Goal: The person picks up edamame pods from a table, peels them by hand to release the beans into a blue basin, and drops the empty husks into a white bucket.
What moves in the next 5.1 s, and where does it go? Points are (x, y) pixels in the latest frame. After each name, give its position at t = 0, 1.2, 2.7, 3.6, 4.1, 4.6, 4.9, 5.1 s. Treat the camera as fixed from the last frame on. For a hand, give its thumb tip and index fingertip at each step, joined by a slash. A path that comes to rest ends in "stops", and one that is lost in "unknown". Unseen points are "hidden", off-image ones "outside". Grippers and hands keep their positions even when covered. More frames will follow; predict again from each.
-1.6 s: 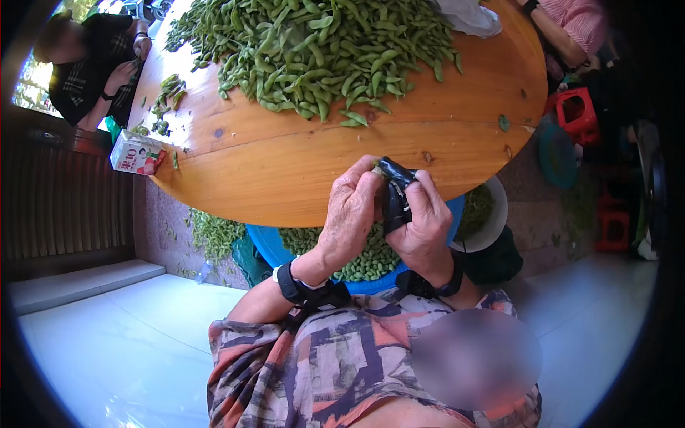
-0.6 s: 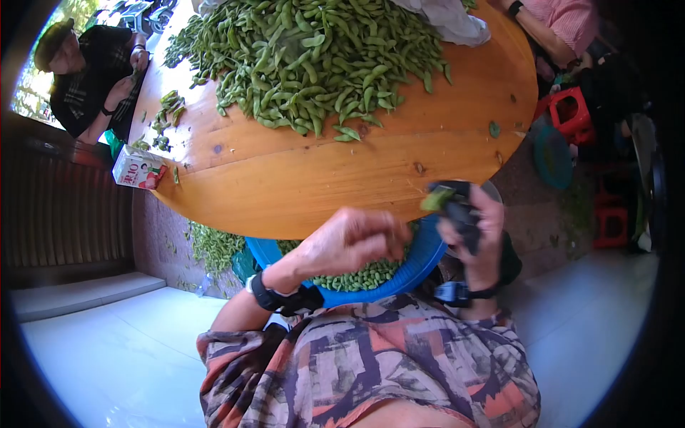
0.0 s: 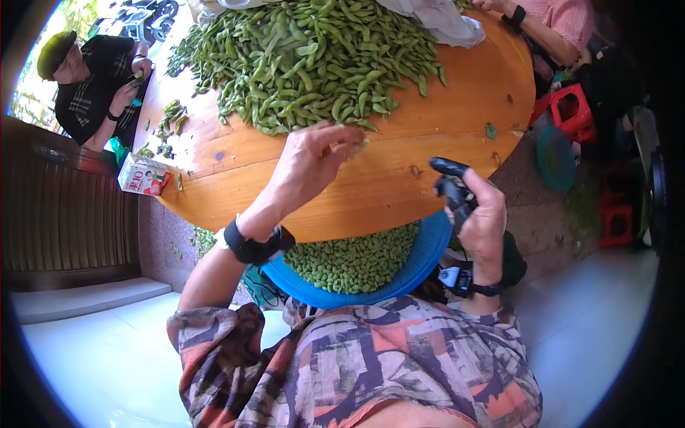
green edamame pod: (359, 142) (393, 195) (396, 195) (465, 206) hidden hidden hidden hidden
green edamame pod: (342, 141) (342, 141) (342, 141) (342, 141) (364, 168) (385, 195) (389, 214) (390, 212)
left hand: (349, 146)/(359, 136) (393, 208)/(388, 199) (384, 200)/(387, 202) (394, 253)/(400, 251) (349, 149)/(359, 135) (377, 202)/(373, 201) (383, 215)/(384, 196) (395, 218)/(391, 200)
right hand: (454, 188)/(442, 164) (407, 203)/(393, 191) (408, 205)/(400, 186) (502, 198)/(465, 193) (474, 204)/(462, 182) (401, 208)/(385, 185) (413, 216)/(395, 212) (407, 222)/(398, 218)

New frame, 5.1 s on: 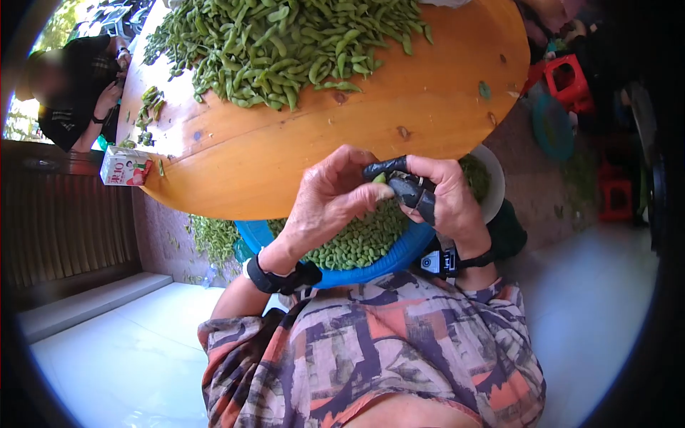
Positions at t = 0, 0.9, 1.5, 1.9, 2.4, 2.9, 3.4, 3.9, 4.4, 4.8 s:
green edamame pod: (380, 180) (415, 199) hidden hidden hidden hidden hidden hidden hidden hidden
green edamame pod: hidden hidden hidden hidden (424, 208) (398, 180) (390, 158) hidden hidden hidden
left hand: (383, 185)/(378, 165) (401, 202)/(411, 176) (390, 220)/(399, 211) (403, 223)/(404, 217) (416, 208)/(423, 206) (394, 184)/(395, 184) (384, 162)/(381, 156) (315, 91)/(321, 82) (378, 217)/(397, 197) (387, 191)/(397, 186)
right hand: (397, 189)/(387, 185) (438, 211)/(432, 196) (513, 202)/(509, 178) (505, 203)/(501, 181) (442, 218)/(436, 194) (428, 190)/(418, 161) (403, 164)/(390, 148) (528, 181)/(524, 151) (451, 191)/(453, 183) (466, 203)/(463, 189)

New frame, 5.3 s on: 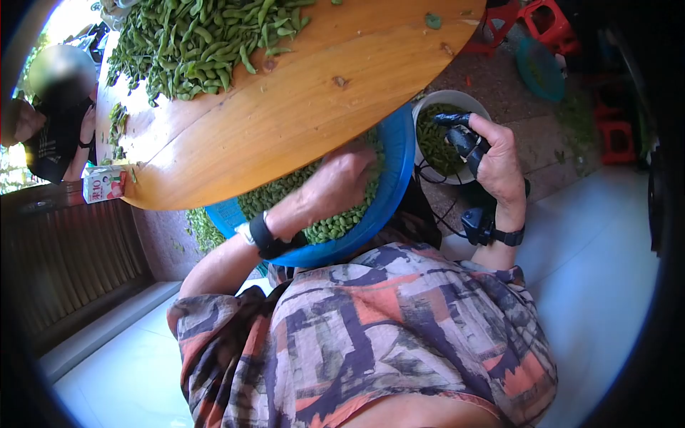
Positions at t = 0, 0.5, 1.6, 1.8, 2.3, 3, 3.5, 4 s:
green edamame pod: hidden (411, 125) (270, 103) (271, 102) (280, 107) (282, 116) (284, 113) (458, 133)
left hand: (366, 172)/(369, 167) (414, 139)/(415, 122) (259, 108)/(268, 113) (260, 106)/(267, 116) (258, 106)/(267, 116) (265, 112)/(282, 136) (281, 118)/(297, 112) (289, 178)/(303, 170)
right hand: (456, 140)/(447, 123) (481, 133)/(467, 112) (295, 94)/(269, 87) (295, 95)/(266, 91) (309, 82)/(281, 91) (308, 121)/(295, 124) (300, 118)/(300, 108) (484, 122)/(460, 101)

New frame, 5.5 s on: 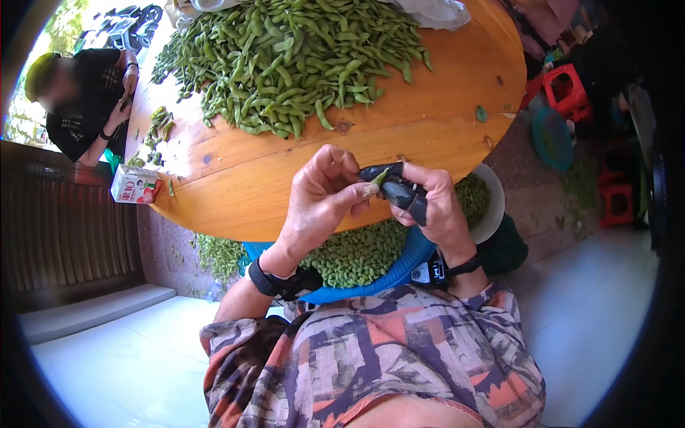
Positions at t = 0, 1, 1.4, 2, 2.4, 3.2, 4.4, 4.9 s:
green edamame pod: (380, 178) (492, 199) hidden hidden hidden hidden hidden hidden
green edamame pod: (322, 116) (322, 116) (326, 111) (365, 164) (368, 160) (366, 185) (350, 169) (352, 168)
left hand: (368, 185)/(358, 172) (333, 181)/(355, 162) (316, 115)/(326, 104) (351, 179)/(349, 175) (355, 175)/(353, 175) (375, 193)/(368, 178) (354, 184)/(366, 182) (351, 172)/(362, 172)
right hand: (395, 184)/(382, 189) (512, 212)/(500, 190) (481, 190)/(473, 168) (378, 179)/(364, 168) (393, 177)/(376, 177) (387, 206)/(381, 194) (364, 199)/(365, 175) (373, 184)/(372, 168)

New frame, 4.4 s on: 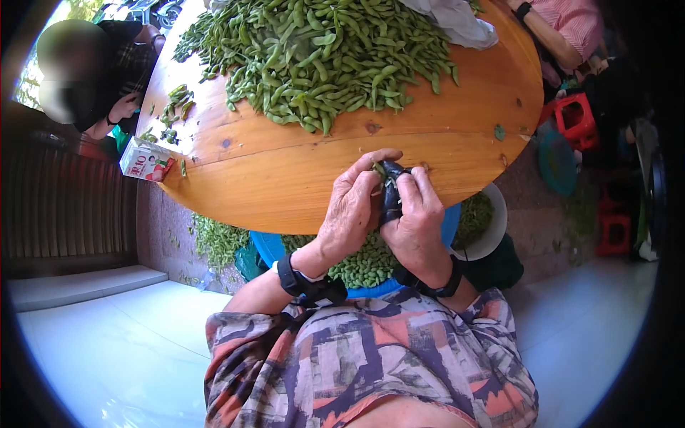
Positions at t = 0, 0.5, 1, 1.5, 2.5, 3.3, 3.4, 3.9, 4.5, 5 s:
green edamame pod: (379, 170) (380, 170) (372, 176) (506, 205) hidden hidden hidden hidden hidden hidden
green edamame pod: hidden hidden hidden hidden (372, 172) (380, 182) (388, 183) (392, 173) (396, 161) (398, 180)
left hand: (383, 185)/(395, 184) (380, 173)/(390, 174) (374, 179)/(386, 173) (344, 188)/(363, 173) (372, 167)/(370, 161) (380, 171)/(379, 154) (390, 175)/(384, 153) (364, 180)/(371, 153) (388, 185)/(406, 183) (395, 198)/(390, 193)
right hand: (388, 201)/(394, 177) (400, 187)/(402, 171) (397, 188)/(390, 173) (522, 215)/(513, 195) (394, 168)/(379, 153) (406, 177)/(390, 167) (400, 178)/(387, 168) (390, 187)/(385, 174) (423, 160)/(405, 144) (419, 192)/(407, 174)

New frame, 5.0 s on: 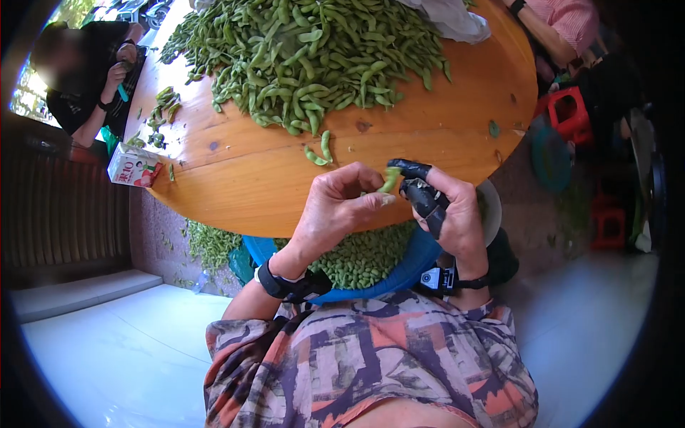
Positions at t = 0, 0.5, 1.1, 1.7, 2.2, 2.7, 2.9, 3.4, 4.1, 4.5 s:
green edamame pod: (390, 180) (405, 191) (402, 193) (393, 205) (433, 212) hidden hidden hidden hidden hidden
green edamame pod: (325, 144) (325, 144) (325, 144) (325, 144) (325, 144) (332, 141) (354, 134) (380, 164) (384, 183) (384, 173)
left hand: (387, 199)/(381, 193) (387, 203)/(379, 198) (383, 204)/(383, 209) (373, 198)/(383, 201) (373, 229)/(389, 229) (325, 146)/(319, 140) (346, 145)/(344, 139) (368, 172)/(368, 174) (390, 169)/(384, 155) (391, 170)/(387, 167)
right hand: (411, 192)/(399, 173) (410, 198)/(395, 186) (408, 194)/(396, 197) (395, 214)/(393, 196) (445, 212)/(431, 197) (492, 196)/(480, 171) (431, 182)/(411, 156) (398, 182)/(382, 176) (406, 193)/(396, 176) (398, 188)/(388, 184)

